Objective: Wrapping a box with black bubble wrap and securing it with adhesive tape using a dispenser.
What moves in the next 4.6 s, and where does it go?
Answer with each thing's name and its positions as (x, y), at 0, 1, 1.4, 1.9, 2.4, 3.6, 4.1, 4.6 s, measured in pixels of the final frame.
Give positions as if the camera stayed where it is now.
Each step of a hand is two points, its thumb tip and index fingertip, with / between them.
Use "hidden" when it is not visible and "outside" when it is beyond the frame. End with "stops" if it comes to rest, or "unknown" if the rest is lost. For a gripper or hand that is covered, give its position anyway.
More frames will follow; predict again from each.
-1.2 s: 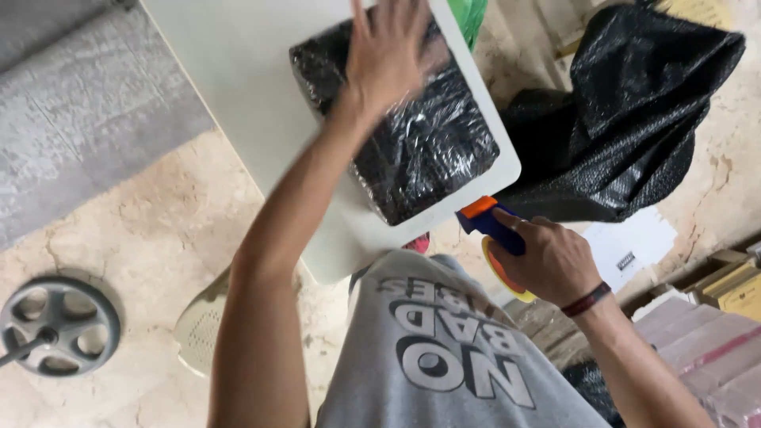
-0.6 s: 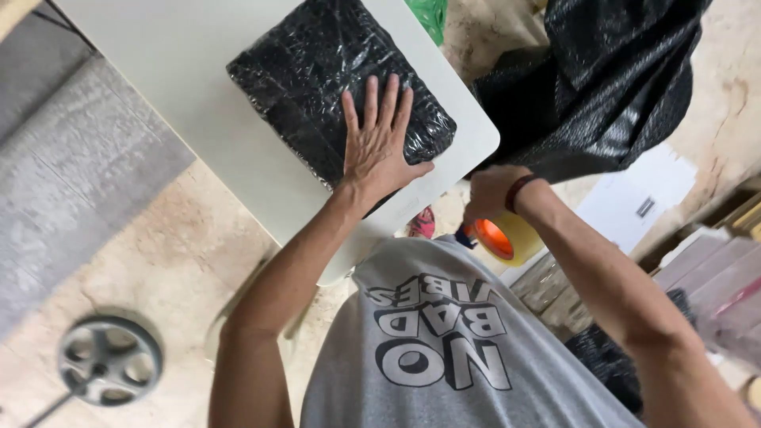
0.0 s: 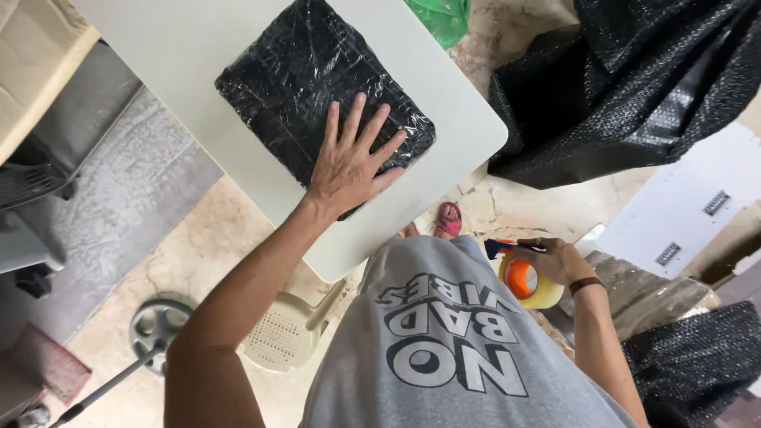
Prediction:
blue and orange tape dispenser with tape roll: (522, 270) (453, 208) (433, 170) (444, 196) (540, 211) (467, 51) (468, 53) (451, 80)
left hand: (404, 168)/(406, 133) (419, 162)/(423, 157) (378, 87)/(361, 63) (416, 134)/(398, 70) (421, 152)/(409, 81) (300, 104)/(270, 77) (291, 89)/(273, 69) (298, 155)/(262, 129)
right hand: (514, 255)/(522, 245) (455, 233)/(454, 197) (427, 193)/(439, 149) (438, 207)/(449, 171) (528, 189)/(520, 194) (475, 29)/(474, 17) (478, 30)/(479, 19) (455, 55)/(452, 42)

